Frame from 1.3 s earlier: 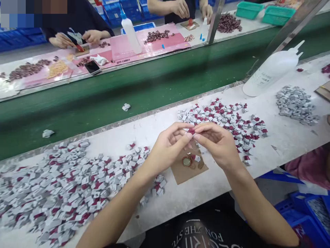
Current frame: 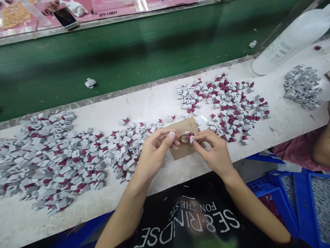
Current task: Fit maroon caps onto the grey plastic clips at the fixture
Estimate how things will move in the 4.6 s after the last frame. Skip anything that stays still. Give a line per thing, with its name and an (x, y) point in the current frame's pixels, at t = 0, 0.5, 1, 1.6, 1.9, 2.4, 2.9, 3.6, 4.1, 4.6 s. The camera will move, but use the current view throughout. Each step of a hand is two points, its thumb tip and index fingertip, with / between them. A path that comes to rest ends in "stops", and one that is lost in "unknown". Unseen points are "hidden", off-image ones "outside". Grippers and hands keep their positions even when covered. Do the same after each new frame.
grey clip with maroon cap: (191, 138) (191, 139) (197, 136) (198, 127) (202, 121) (200, 124) (199, 119) (169, 61) (166, 57) (95, 86)
grey plastic clip: (172, 135) (168, 135) (165, 129) (178, 124) (185, 121) (191, 123) (191, 119) (164, 58) (133, 71) (92, 88)
grey clip with maroon cap: (253, 44) (253, 44) (253, 44) (253, 44) (253, 44) (253, 44) (253, 44) (198, 53) (200, 95) (198, 88)
left hand: (177, 132)/(177, 134) (173, 135)/(175, 130) (170, 129)/(168, 126) (179, 123)/(185, 129) (189, 126)/(189, 121) (193, 132)/(191, 126) (194, 130)/(190, 126) (166, 81)/(163, 80) (165, 66)/(158, 62) (176, 98)/(180, 94)
right hand: (193, 141)/(192, 142) (193, 141)/(192, 143) (197, 137)/(201, 137) (200, 130)/(201, 130) (198, 126)/(200, 128) (195, 130)/(196, 129) (190, 125)/(188, 128) (193, 58)/(193, 56) (192, 106)/(193, 101) (187, 95)/(193, 92)

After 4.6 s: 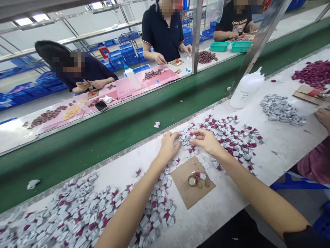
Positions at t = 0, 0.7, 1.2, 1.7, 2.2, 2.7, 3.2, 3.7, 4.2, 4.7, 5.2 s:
grey clip with maroon cap: (192, 136) (208, 151) (205, 182) (195, 193) (194, 190) (201, 181) (199, 178) (196, 176) (178, 139) (168, 120) (164, 121)
grey plastic clip: hidden (179, 138) (182, 182) (185, 205) (181, 200) (189, 190) (193, 177) (192, 174) (173, 141) (167, 133) (161, 125)
grey clip with maroon cap: (229, 88) (229, 88) (229, 88) (229, 88) (229, 88) (229, 88) (229, 88) (229, 88) (189, 108) (187, 120) (214, 162)
left hand: (179, 142)/(182, 137) (179, 139)/(178, 138) (186, 174)/(186, 179) (193, 201)/(189, 189) (188, 193)/(189, 189) (194, 186)/(189, 184) (201, 175)/(200, 169) (201, 177)/(199, 171) (177, 142)/(175, 141) (169, 121)/(167, 122) (172, 134)/(176, 130)
right hand: (186, 141)/(191, 135) (204, 153)/(204, 148) (204, 180)/(202, 177) (200, 185)/(199, 184) (201, 183)/(199, 182) (206, 176)/(207, 172) (205, 172)/(205, 169) (199, 174)/(198, 173) (188, 110)/(189, 109) (187, 119)/(185, 118) (215, 161)/(213, 159)

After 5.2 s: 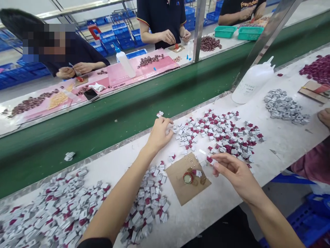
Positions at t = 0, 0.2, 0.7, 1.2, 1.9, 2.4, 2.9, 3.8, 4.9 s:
grey clip with maroon cap: (211, 161) (208, 163) (204, 173) (203, 197) (192, 184) (189, 187) (194, 194) (193, 214) (170, 109)
grey plastic clip: hidden hidden (181, 154) (195, 197) (178, 208) (176, 202) (184, 196) (189, 210) hidden
left hand: (168, 129)/(172, 124) (172, 134)/(175, 133) (184, 157)/(182, 150) (203, 191)/(200, 184) (187, 202)/(184, 198) (186, 196)/(187, 190) (194, 190)/(192, 185) (198, 204)/(196, 197) (169, 113)/(167, 110)
right hand: (213, 160)/(210, 157) (210, 165)/(212, 164) (204, 177)/(204, 168) (208, 200)/(202, 198) (198, 184)/(196, 185) (196, 183)/(192, 186) (201, 188)/(202, 187) (197, 202)/(196, 201) (188, 145)/(189, 146)

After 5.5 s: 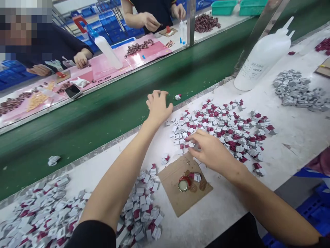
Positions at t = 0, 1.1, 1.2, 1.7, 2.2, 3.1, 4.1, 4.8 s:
grey clip with maroon cap: (190, 144) (201, 199) (196, 202) (188, 203) (192, 205) (190, 202) (192, 203) (193, 207)
grey clip with maroon cap: (178, 97) (156, 204) (154, 231) (161, 231) (158, 224) hidden hidden hidden
left hand: (170, 106)/(169, 96) (173, 180)/(170, 166) (173, 194)/(174, 180) (177, 197)/(174, 185) (172, 189)/(167, 180) (187, 147)/(191, 137) unknown
right hand: (191, 145)/(187, 144) (204, 191)/(207, 183) (202, 191)/(202, 186) (196, 192)/(191, 191) (196, 192)/(194, 188) (193, 191)/(193, 186) (195, 190)/(194, 189) (198, 186)/(198, 180)

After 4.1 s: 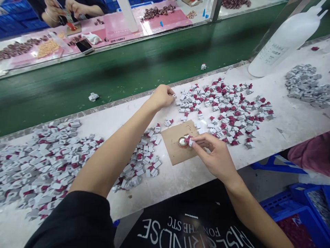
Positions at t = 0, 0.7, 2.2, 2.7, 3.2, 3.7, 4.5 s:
grey clip with maroon cap: (189, 141) (184, 138) (152, 94) (151, 80) (158, 75) (113, 95) (113, 95)
grey plastic clip: hidden (166, 131) (149, 96) (137, 96) (124, 96) (110, 97) (110, 97)
grey clip with maroon cap: (203, 67) (203, 67) (203, 67) (172, 73) (189, 132) (187, 137) (184, 140)
grey plastic clip: hidden hidden hidden hidden hidden (177, 102) (168, 110)
right hand: (191, 142)/(190, 142) (195, 134)/(196, 133) (176, 85)/(173, 83) (174, 82)/(173, 80) (190, 135)/(187, 135) (187, 141)/(188, 138) (189, 143)/(184, 143)

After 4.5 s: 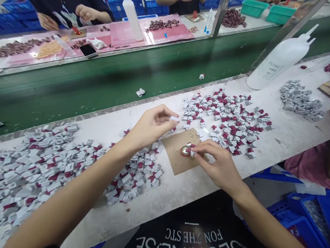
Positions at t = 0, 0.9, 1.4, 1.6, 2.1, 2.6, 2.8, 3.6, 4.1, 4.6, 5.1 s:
grey clip with maroon cap: (191, 151) (199, 145) (205, 142) (203, 143) (208, 144) (210, 143) (207, 144) (186, 144) (125, 116) (140, 99) (146, 91)
grey plastic clip: (174, 119) (182, 143) (174, 145) (172, 146) (178, 143) (191, 142) (192, 142) (178, 144) (122, 117) (136, 102) (144, 93)
grey clip with maroon cap: (202, 76) (202, 76) (202, 76) (202, 76) (202, 76) (202, 76) (202, 76) (202, 76) (137, 91) (172, 117) (213, 148)
left hand: (179, 123)/(176, 120) (184, 141)/(181, 137) (186, 143)/(188, 145) (176, 147)/(181, 143) (185, 147)/(182, 139) (192, 147)/(191, 150) (193, 146)/(194, 148) (185, 148)/(186, 153) (135, 118)/(130, 120) (144, 104)/(138, 102) (152, 99)/(146, 92)
right hand: (193, 152)/(189, 153) (199, 144)/(198, 142) (204, 141)/(202, 139) (202, 143)/(201, 140) (199, 143)/(197, 141) (199, 143)/(199, 141) (197, 144)/(197, 142) (181, 147)/(181, 145) (140, 96)/(137, 92) (158, 91)/(159, 94) (209, 152)/(208, 148)

